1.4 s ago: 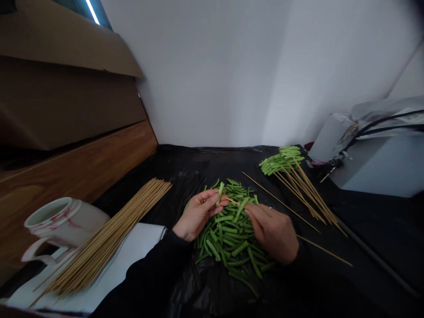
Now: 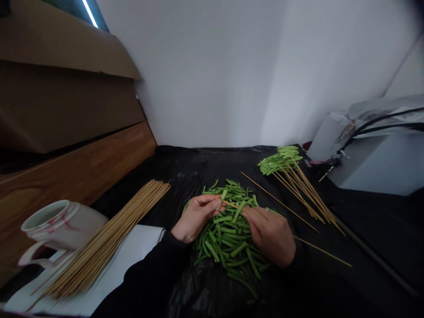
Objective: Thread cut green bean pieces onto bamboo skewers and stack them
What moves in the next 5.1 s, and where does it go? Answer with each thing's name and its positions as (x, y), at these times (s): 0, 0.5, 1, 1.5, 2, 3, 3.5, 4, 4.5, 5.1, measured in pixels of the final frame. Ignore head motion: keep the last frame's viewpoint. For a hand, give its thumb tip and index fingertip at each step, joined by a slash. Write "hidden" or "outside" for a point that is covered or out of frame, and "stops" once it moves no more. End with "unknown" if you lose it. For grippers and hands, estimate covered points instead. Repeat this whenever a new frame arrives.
green bean piece: (223, 196) (233, 205) (235, 206) (240, 200) (239, 202) (235, 205) stops
left hand: (222, 201)/(225, 199) (232, 211)/(232, 208) (233, 211)/(234, 208) (225, 216)/(224, 217) (226, 223)/(227, 222) (218, 198)/(219, 193) (218, 199)/(219, 194) (220, 201)/(221, 196) (221, 200)/(221, 198) (224, 203)/(224, 201)

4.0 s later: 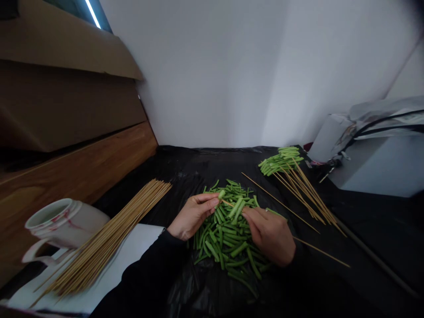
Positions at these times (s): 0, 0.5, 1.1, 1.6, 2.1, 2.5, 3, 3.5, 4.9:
green bean piece: (221, 194) (222, 194) (225, 197) (231, 204) (237, 199) (236, 200) (235, 201) (233, 204) (232, 206)
left hand: (221, 201)/(221, 196) (222, 200)/(222, 197) (224, 203)/(225, 201) (231, 209)/(231, 207) (220, 212)/(225, 212) (220, 217)/(222, 213) (219, 202)/(223, 200) (217, 197)/(219, 194) (221, 202)/(222, 199)

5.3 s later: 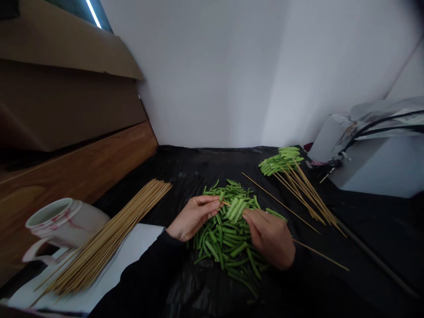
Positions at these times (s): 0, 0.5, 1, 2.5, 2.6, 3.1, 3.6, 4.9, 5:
green bean piece: (221, 197) (222, 197) (222, 199) (230, 203) (233, 199) (231, 201) (231, 202) (228, 205) (228, 205)
left hand: (221, 203)/(222, 201) (223, 203)/(223, 201) (224, 206)/(224, 202) (227, 207)/(229, 206) (224, 207)/(227, 206) (215, 218)/(222, 217) (216, 220)/(222, 216) (219, 203)/(219, 196) (219, 202)/(219, 195)

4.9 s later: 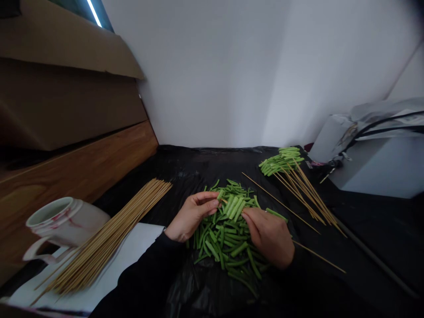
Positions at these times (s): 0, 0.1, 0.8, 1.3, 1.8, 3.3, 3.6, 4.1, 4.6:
bamboo skewer with green bean pieces: (236, 208) (236, 208) (236, 209) (236, 211) (235, 212) (227, 207) (236, 198) stops
green bean piece: (236, 208) (236, 208) (236, 209) (236, 211) (236, 212) (221, 201) (231, 193) stops
green bean piece: (233, 207) (233, 207) (233, 207) (233, 209) (232, 210) (218, 200) (228, 191) stops
green bean piece: (229, 205) (229, 205) (229, 206) (229, 207) (228, 209) (214, 199) (225, 190) stops
green bean piece: (219, 195) (219, 195) (220, 196) (221, 198) (223, 201) (211, 199) (221, 188) stops
left hand: (219, 202)/(220, 195) (219, 202)/(219, 195) (219, 200)/(220, 195) (221, 204)/(220, 198) (222, 207)/(221, 201) (226, 207)/(224, 206) (216, 196)/(217, 197) (213, 204)/(209, 207) (211, 201)/(209, 197)
right hand: (247, 216)/(241, 216) (247, 216)/(241, 216) (248, 217)/(242, 220) (249, 220)/(243, 224) (248, 221)/(242, 226) (244, 219)/(237, 217) (251, 211)/(245, 208) stops

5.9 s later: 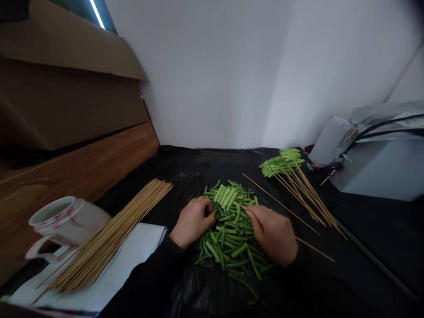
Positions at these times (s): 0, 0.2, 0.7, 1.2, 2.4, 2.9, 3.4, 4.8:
bamboo skewer with green bean pieces: (235, 202) (235, 202) (234, 203) (230, 206) (232, 208) (231, 208) (232, 208) (227, 197)
green bean piece: (229, 199) (229, 198) (229, 198) (225, 202) (226, 204) (225, 203) (225, 205) (208, 189)
green bean piece: (226, 197) (226, 196) (225, 196) (222, 200) (222, 202) (221, 202) (222, 203) (205, 187)
green bean piece: (223, 195) (223, 194) (222, 195) (218, 199) (219, 201) (218, 200) (218, 201) (202, 185)
green bean piece: (219, 193) (219, 192) (219, 193) (215, 197) (216, 199) (215, 198) (216, 200) (199, 182)
green bean piece: hidden hidden (207, 190) (209, 192) (211, 192) (212, 192) (213, 194) (197, 181)
left hand: (214, 212)/(213, 214) (214, 209)/(214, 210) (209, 193)/(213, 192) (209, 194)/(212, 191) (212, 197)/(213, 195) (211, 197)/(212, 193) (213, 199)/(213, 197) (199, 187)/(197, 183)
right hand: (250, 213)/(245, 211) (251, 213)/(245, 210) (250, 213)/(244, 212) (247, 216)/(241, 214) (248, 218)/(241, 216) (247, 218)/(240, 217) (248, 219)/(241, 221) (252, 212)/(244, 208)

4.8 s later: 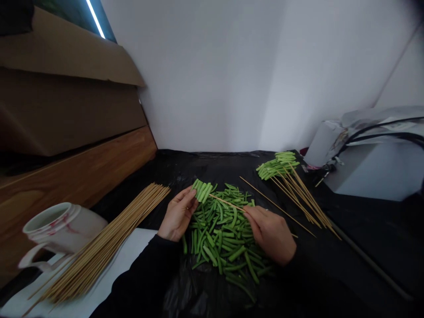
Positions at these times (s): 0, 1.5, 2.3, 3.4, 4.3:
bamboo skewer with green bean pieces: (224, 201) (296, 174) (297, 179) stops
bare bamboo skewer: (276, 206) (276, 206) (276, 193) (278, 193) (261, 218)
left hand: (196, 191)/(195, 188) (204, 196)/(207, 193) (205, 198)/(207, 194) (223, 238)/(229, 236) (211, 201)/(211, 194)
right hand: (248, 215)/(241, 211) (296, 188)/(293, 185) (278, 196)/(277, 196) (278, 197)/(268, 190) (255, 215)/(244, 204)

